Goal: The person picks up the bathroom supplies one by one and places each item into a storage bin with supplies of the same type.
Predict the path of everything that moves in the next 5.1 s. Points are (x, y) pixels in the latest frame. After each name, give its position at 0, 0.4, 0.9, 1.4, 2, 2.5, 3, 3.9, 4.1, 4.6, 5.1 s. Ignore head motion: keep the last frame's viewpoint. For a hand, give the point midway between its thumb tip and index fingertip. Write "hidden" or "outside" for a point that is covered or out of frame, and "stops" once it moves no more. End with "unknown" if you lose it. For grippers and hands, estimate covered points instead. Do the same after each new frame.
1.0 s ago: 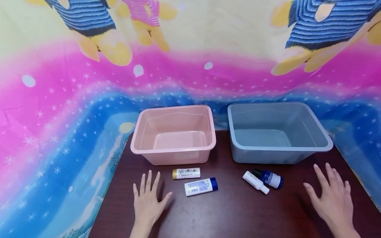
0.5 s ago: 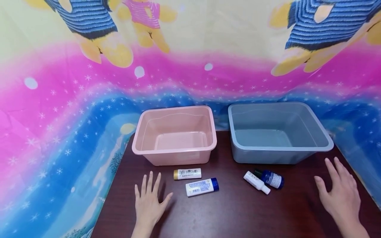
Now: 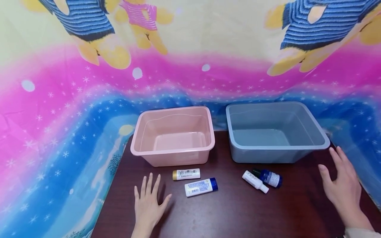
right hand: (331, 155) (334, 149) (336, 142) (337, 138) (330, 138) (327, 138) stops

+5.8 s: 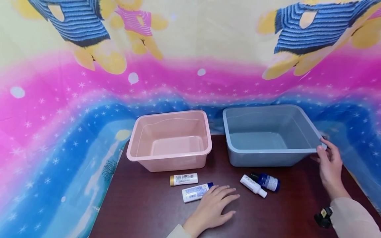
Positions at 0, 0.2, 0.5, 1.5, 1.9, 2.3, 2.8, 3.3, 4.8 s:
small white bottle: (253, 186) (253, 186) (253, 186) (253, 186) (253, 186) (255, 188) (255, 188) (256, 189) (262, 190)
left hand: (239, 204) (244, 201) (250, 200) (263, 194) (263, 192) (262, 190) (260, 189) (260, 191) (266, 191)

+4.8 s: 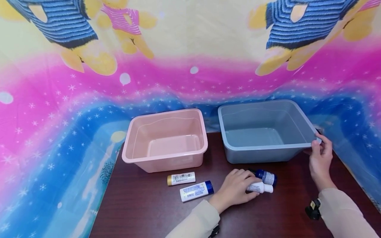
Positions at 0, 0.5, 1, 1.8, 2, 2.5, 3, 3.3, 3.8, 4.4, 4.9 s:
small white bottle: (258, 187) (259, 184) (261, 181) (257, 174) (258, 170) (259, 163) (254, 156) (254, 153) (254, 147) (254, 142) (253, 137)
left hand: (263, 187) (264, 183) (265, 181) (260, 172) (261, 169) (262, 163) (258, 156) (257, 153) (257, 147) (258, 143) (257, 138)

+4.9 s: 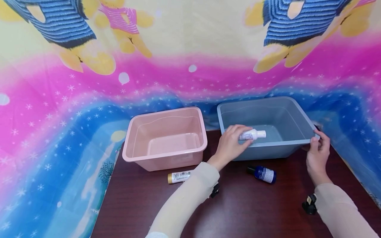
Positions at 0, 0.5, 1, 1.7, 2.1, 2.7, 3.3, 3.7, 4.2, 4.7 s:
small white bottle: (252, 135) (248, 131) (249, 125) (246, 121) (246, 121) (246, 125) (233, 139) stops
left hand: (256, 135) (255, 132) (258, 126) (255, 123) (254, 123) (253, 127) (252, 127) (249, 125) (253, 127) (262, 131)

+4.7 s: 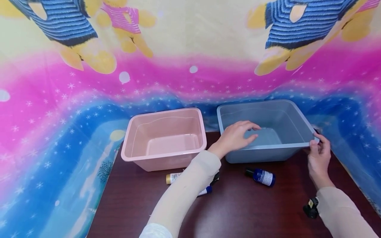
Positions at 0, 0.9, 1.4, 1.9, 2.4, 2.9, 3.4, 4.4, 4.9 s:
left hand: (262, 133) (274, 144) (276, 152) (275, 164) (274, 172) (273, 178) (274, 182) (268, 177) (269, 177)

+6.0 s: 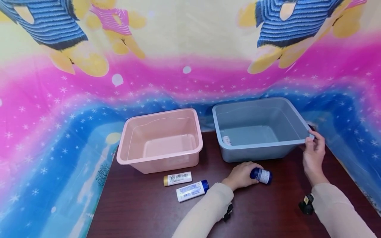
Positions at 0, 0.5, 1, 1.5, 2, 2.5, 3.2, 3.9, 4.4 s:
dark blue bottle with black cap: (260, 175) (260, 176) (260, 176) (261, 178) (264, 178) (265, 177) (263, 174) (261, 169) (262, 164)
left hand: (263, 176) (264, 176) (264, 177) (266, 179) (268, 179) (269, 178) (268, 176) (265, 171) (266, 165)

